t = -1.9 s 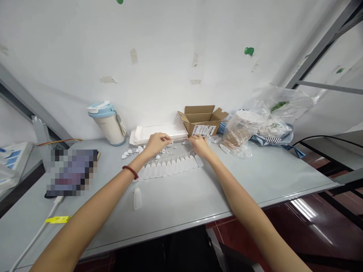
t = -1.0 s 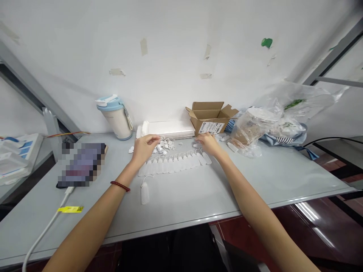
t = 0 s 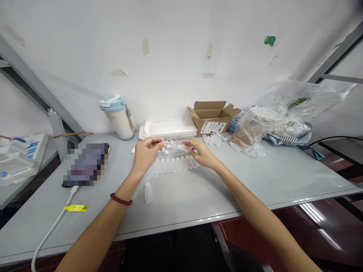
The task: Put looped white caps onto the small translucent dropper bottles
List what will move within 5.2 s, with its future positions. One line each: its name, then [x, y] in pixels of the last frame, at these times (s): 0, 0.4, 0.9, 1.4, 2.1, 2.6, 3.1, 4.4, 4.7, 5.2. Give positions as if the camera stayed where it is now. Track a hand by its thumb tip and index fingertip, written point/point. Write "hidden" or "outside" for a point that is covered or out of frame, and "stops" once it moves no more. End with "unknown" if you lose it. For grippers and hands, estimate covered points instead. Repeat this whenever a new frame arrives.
small translucent dropper bottle: [183, 147] [175, 151] [175, 152] [176, 155] [161, 186] [154, 194] stops
looped white cap: [163, 142] [168, 144] [171, 146] [173, 149] [160, 176] [155, 184] [153, 183] stops
left hand: [166, 142]/[164, 142] [169, 143]/[166, 143] [174, 147]/[172, 146] [176, 154]/[173, 145] [161, 192]/[163, 176] [152, 201]/[155, 186] [147, 202]/[148, 184] [163, 150]/[163, 154] [161, 146]/[163, 147] [161, 145]/[163, 146]
right hand: [188, 150]/[182, 144] [181, 155]/[176, 149] [180, 155]/[174, 146] [175, 159]/[173, 152] [162, 186]/[162, 184] [158, 197]/[155, 188] [155, 204]/[156, 191] [208, 135]/[205, 137] [208, 140]/[203, 137] [203, 140]/[202, 142]

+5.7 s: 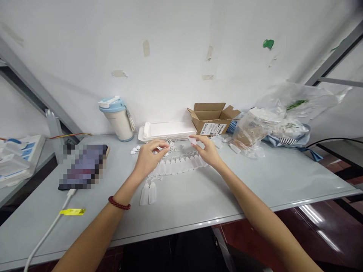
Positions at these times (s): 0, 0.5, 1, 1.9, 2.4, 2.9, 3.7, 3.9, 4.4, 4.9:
small translucent dropper bottle: [193, 141] [181, 152] [179, 155] [180, 154] [167, 184] [159, 194] stops
looped white cap: [168, 146] [176, 150] [177, 152] [179, 148] [167, 175] [160, 184] stops
looped white cap: hidden hidden hidden hidden hidden hidden hidden hidden [182, 143] [167, 141]
left hand: [169, 148]/[170, 148] [177, 151]/[177, 150] [177, 153]/[179, 150] [182, 162]/[183, 149] [166, 190]/[170, 174] [157, 202]/[162, 186] [157, 202]/[161, 185] [162, 176]/[165, 170] [179, 146]/[184, 149] [167, 141]/[166, 142]
right hand: [194, 144]/[189, 137] [179, 157]/[186, 163] [178, 158]/[177, 151] [178, 152]/[179, 149] [169, 177]/[169, 177] [165, 198]/[166, 200] [165, 197]/[166, 197] [169, 185]/[171, 187] [212, 140]/[209, 141] [209, 145]/[210, 141]

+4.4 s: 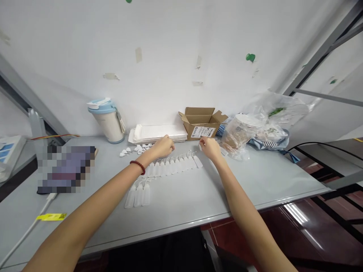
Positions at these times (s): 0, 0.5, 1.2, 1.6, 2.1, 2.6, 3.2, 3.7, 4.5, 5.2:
small translucent dropper bottle: hidden [199, 145] [167, 153] [166, 156] [165, 156] [165, 157] [167, 159] [160, 177] [154, 194] [152, 194]
looped white cap: [172, 145] [156, 143] [159, 149] [161, 152] [161, 152] [163, 154] [167, 150] [162, 169] [156, 184] [154, 183]
left hand: [169, 148]/[175, 151] [157, 143]/[156, 145] [158, 150]/[157, 148] [160, 152]/[161, 153] [163, 152]/[163, 155] [165, 154]/[164, 158] [169, 165]/[171, 149] [161, 184]/[168, 167] [152, 202]/[155, 187] [149, 199]/[154, 183]
right hand: [202, 143]/[199, 144] [199, 147]/[200, 144] [170, 156]/[168, 152] [168, 158]/[166, 155] [168, 160]/[165, 152] [165, 162]/[164, 155] [169, 156]/[166, 153] [159, 173]/[155, 173] [158, 191]/[160, 191] [156, 191]/[154, 190]

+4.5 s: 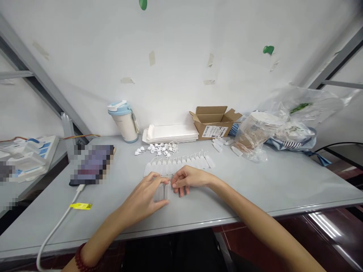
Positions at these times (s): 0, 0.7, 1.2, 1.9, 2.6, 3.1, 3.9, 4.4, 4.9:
small translucent dropper bottle: hidden hidden hidden [215, 142] [213, 144] [181, 154] [178, 156] stops
looped white cap: hidden hidden hidden [168, 145] [161, 146] [169, 147] [175, 152] stops
left hand: [166, 199]/[169, 185] [163, 197]/[167, 182] [165, 179]/[165, 169] [168, 146]/[169, 147] [165, 146]/[161, 144] [168, 148]/[168, 145] [176, 152]/[175, 150] [179, 152]/[178, 153] [181, 156]/[179, 159]
right hand: [171, 189]/[173, 189] [170, 189]/[167, 188] [184, 156]/[182, 158] [219, 142]/[214, 139] [216, 148]/[214, 144] [182, 157]/[181, 153] [179, 160]/[177, 156] [180, 159]/[178, 154] [179, 160]/[175, 155]

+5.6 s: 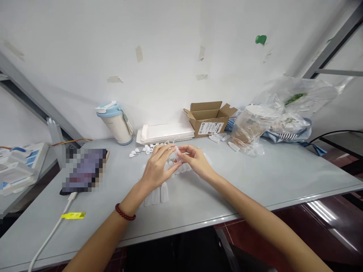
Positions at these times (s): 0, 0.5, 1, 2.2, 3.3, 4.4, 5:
small translucent dropper bottle: [178, 154] [174, 179] [171, 193] stops
small translucent dropper bottle: hidden hidden hidden [214, 138] [209, 140] [179, 155] [179, 154]
looped white cap: [176, 148] [173, 169] [172, 183] stops
looped white cap: hidden hidden hidden hidden [167, 144] [174, 151] [177, 151]
left hand: [180, 162]/[179, 149] [177, 186]/[176, 170] [173, 203]/[176, 188] [166, 155]/[167, 157] [168, 145]/[168, 144] [171, 151]/[176, 151] [174, 155]/[179, 149]
right hand: [177, 152]/[177, 150] [173, 172]/[177, 174] [179, 195]/[182, 195] [219, 138]/[215, 137] [214, 142]/[210, 139] [180, 157]/[177, 145] [178, 157]/[176, 148]

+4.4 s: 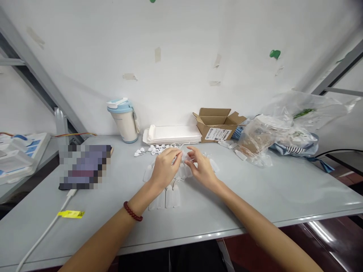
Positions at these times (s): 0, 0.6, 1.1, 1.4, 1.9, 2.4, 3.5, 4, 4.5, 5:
small translucent dropper bottle: [186, 158] [186, 157] [190, 160] [189, 166] [186, 199] [184, 195] stops
looped white cap: [181, 153] [184, 154] [188, 152] [186, 157] [185, 187] [184, 186] stops
left hand: [180, 153]/[184, 154] [183, 157]/[188, 152] [189, 166]/[194, 155] [189, 172]/[189, 158] [186, 208]/[187, 192] [183, 204]/[187, 191] [176, 157]/[176, 156] [180, 149]/[180, 153] [169, 148]/[167, 150] [173, 153]/[172, 154]
right hand: [187, 160]/[185, 147] [187, 160]/[184, 151] [187, 157]/[188, 154] [187, 160]/[188, 163] [198, 202]/[195, 201] [194, 199]/[193, 196] [206, 156]/[206, 159] [211, 151]/[206, 154] [221, 146]/[217, 145] [225, 149]/[220, 142]

